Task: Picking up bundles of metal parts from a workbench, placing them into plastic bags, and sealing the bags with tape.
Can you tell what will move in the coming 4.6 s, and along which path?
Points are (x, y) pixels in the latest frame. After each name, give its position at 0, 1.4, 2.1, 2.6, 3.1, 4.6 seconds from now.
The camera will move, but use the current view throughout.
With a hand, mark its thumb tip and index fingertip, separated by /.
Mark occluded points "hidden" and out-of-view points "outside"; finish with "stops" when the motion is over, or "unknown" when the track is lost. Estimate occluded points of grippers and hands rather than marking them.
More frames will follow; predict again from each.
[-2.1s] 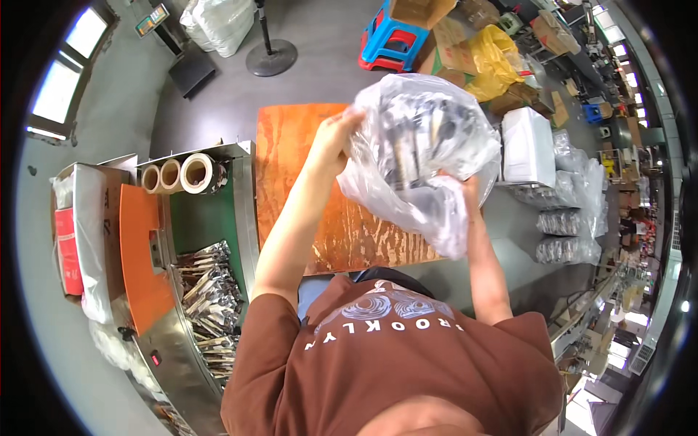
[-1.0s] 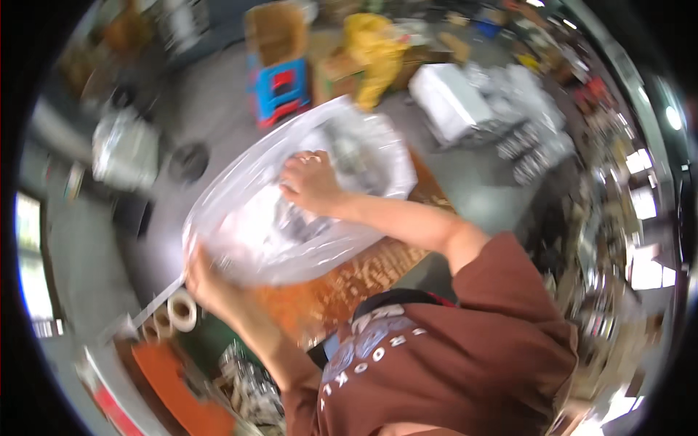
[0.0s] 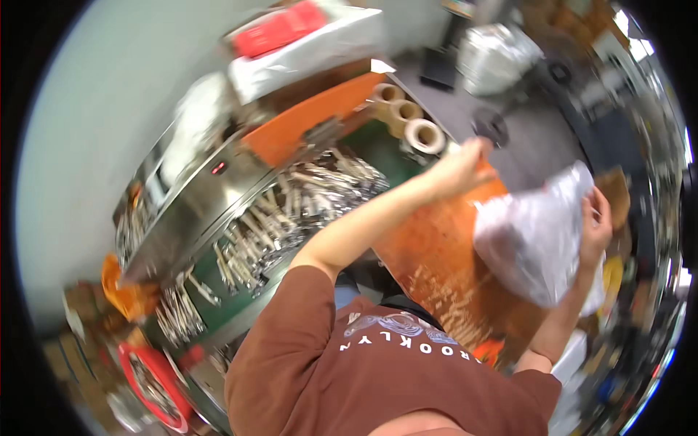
large translucent plastic sack: (537, 238) (457, 223) stops
clear plastic bag: hidden (218, 140) (269, 395) outside (335, 427) hidden
bundle of wrapped utensils: (327, 191) (327, 191) (327, 191) (327, 191) (327, 191) (313, 186)
left hand: (490, 175)/(485, 150) (215, 158)/(232, 141) outside outside (369, 431)/(364, 431) (257, 221)/(252, 218)
right hand: (581, 202)/(587, 192) (197, 128)/(199, 124) (258, 358)/(258, 350) (291, 432)/(295, 426) (320, 408)/(321, 404) (292, 161)/(303, 158)

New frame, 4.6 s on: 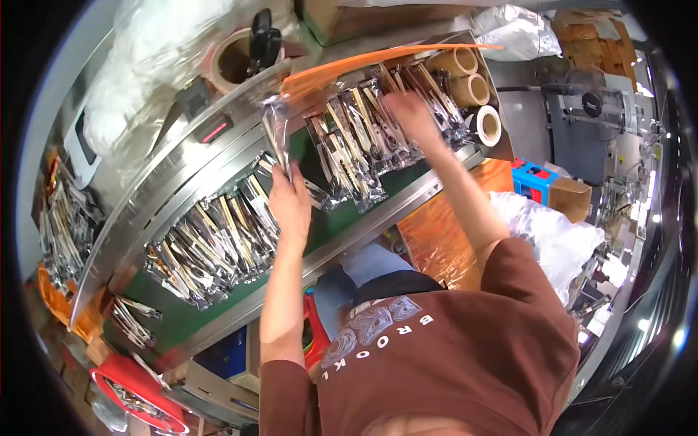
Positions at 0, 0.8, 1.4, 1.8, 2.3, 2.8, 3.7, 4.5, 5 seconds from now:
bundle of wrapped utensils: (376, 131) (358, 143) (276, 206) (297, 205) (284, 177) (278, 191) (342, 421) (341, 374) hidden
left hand: (300, 177)/(285, 169) (362, 130)/(310, 153) (269, 227)/(238, 217) (299, 212)/(269, 225) (254, 185)/(247, 189) (252, 177)/(268, 176) (346, 431)/(345, 427) (346, 373)/(341, 368) (202, 333)/(192, 338)
right hand: (386, 102)/(391, 98) (379, 126)/(399, 109) (280, 183)/(300, 168) (300, 203)/(308, 180) (287, 135)/(286, 133) (265, 147)/(262, 164) (332, 430)/(324, 424) (341, 391)/(327, 385) (254, 218)/(278, 190)

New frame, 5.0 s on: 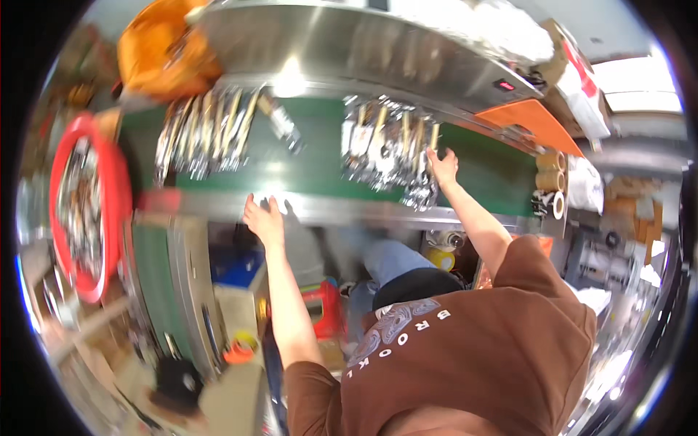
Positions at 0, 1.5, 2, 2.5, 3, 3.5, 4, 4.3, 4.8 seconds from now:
clear plastic bag: (323, 389) (323, 389) (323, 389) (323, 389) (330, 395) (325, 418) (302, 406) stops
bundle of wrapped utensils: (389, 147) (302, 403) (316, 378) (322, 368) (329, 394) (329, 407) (321, 382) stops
bundle of wrapped utensils: (207, 133) (207, 133) (207, 133) (207, 133) (207, 133) (207, 133) (207, 133) (207, 133) (332, 129)
left hand: (272, 198)/(249, 196) (315, 399)/(310, 393) (299, 363)/(299, 359) (282, 352)/(286, 341) (335, 403)/(342, 407) (323, 427)/(324, 417) (284, 417)/(280, 423) (244, 206)/(219, 200) (278, 127)/(256, 126)
right hand: (427, 150)/(449, 150) (319, 418)/(306, 415) (329, 370)/(332, 365) (317, 372)/(332, 382) (291, 383)/(278, 387) (278, 405)/(280, 399) (297, 329)/(289, 317) (426, 147)/(440, 148) (379, 134)/(401, 135)

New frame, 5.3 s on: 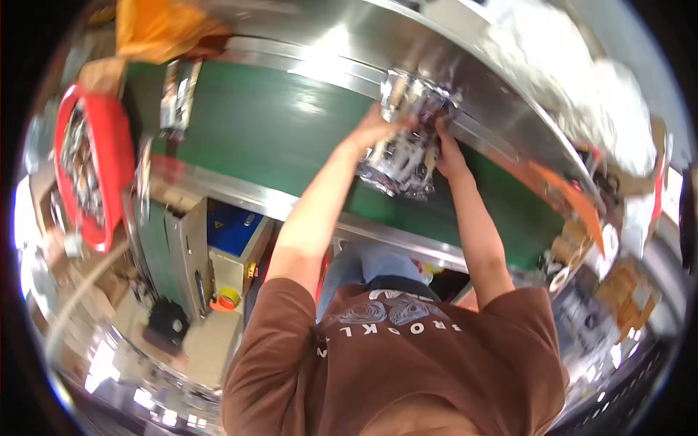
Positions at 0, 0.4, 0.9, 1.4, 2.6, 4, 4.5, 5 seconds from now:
clear plastic bag: (266, 366) (266, 366) (266, 366) (266, 366) (281, 359) (390, 394) (454, 328) (465, 363)
bundle of wrapped utensils: (409, 133) (309, 306) (258, 353) (292, 342) (286, 367) (386, 348) (450, 327) hidden
left hand: (407, 122)/(383, 109) (347, 241)/(326, 218) (271, 377)/(261, 370) (294, 343)/(288, 335) (299, 364)/(303, 363) (431, 414)/(442, 415) (453, 324)/(463, 326) (466, 356)/(469, 355)
right hand: (441, 121)/(421, 122) (348, 211)/(344, 201) (275, 382)/(265, 367) (297, 346)/(304, 343) (276, 357)/(274, 358) (312, 389)/(315, 388) (432, 335)/(437, 327) (433, 373)/(432, 370)

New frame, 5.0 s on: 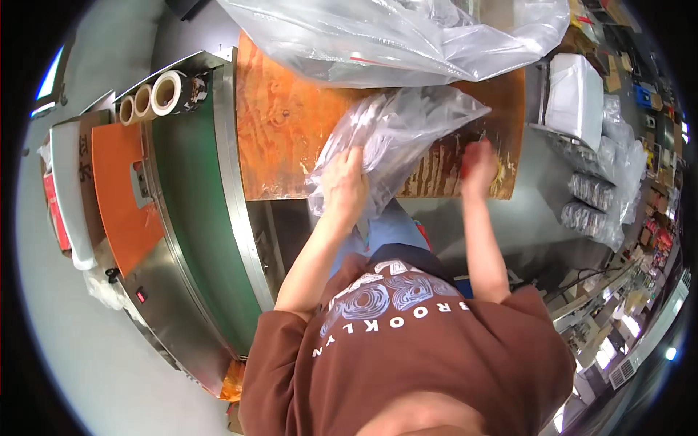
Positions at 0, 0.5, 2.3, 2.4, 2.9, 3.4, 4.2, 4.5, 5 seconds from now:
clear plastic bag: (387, 147) (374, 158) (386, 157) (389, 156) (387, 148) (384, 148) (386, 157) (390, 161) (378, 148)
orange tape dispenser with yellow tape: (469, 166) (476, 189) (341, 124) (355, 126) (443, 164) (461, 172) (313, 137) (363, 142) (507, 197)
left hand: (353, 174)/(358, 155) (386, 173)/(360, 150) (393, 134)/(397, 141) (381, 138)/(390, 142) (386, 147)/(387, 146) (384, 154)/(386, 150) (407, 156)/(411, 151) (391, 153)/(395, 148) (371, 157)/(373, 153)
right hand: (481, 146)/(476, 148) (391, 133)/(382, 128) (297, 134)/(312, 125) (308, 139)/(332, 126) (435, 193)/(444, 176) (455, 184)/(466, 172) (273, 150)/(295, 136) (327, 159)/(347, 146) (505, 225)/(511, 200)

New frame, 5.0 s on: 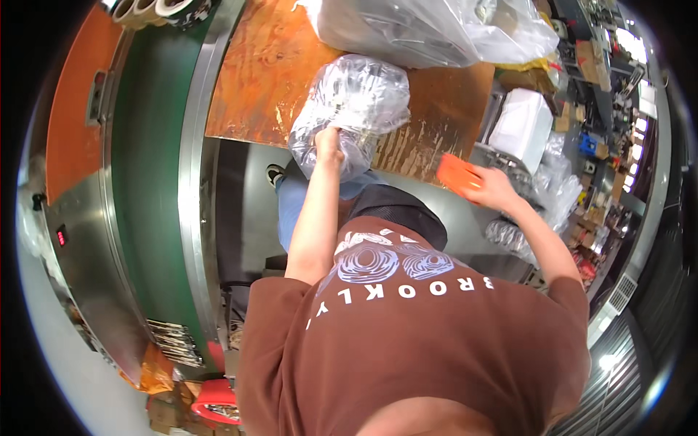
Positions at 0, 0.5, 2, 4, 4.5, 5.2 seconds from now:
clear plastic bag: (349, 112) (343, 112) (381, 95) (336, 115) (292, 116) outside
bundle of wrapped utensils: hidden hidden hidden (332, 119) (292, 115) outside
orange tape dispenser with yellow tape: (460, 177) (390, 139) (423, 218) (426, 149) stops
left hand: (342, 119)/(343, 117) (337, 114)/(337, 111) (431, 216)/(443, 180) (302, 145)/(288, 120) (261, 142)/(267, 130) outside
right hand: (467, 192)/(471, 173) (389, 148)/(401, 143) (443, 243)/(461, 231) (359, 115)/(342, 114) (328, 117)/(337, 97) (487, 48)/(510, 26)

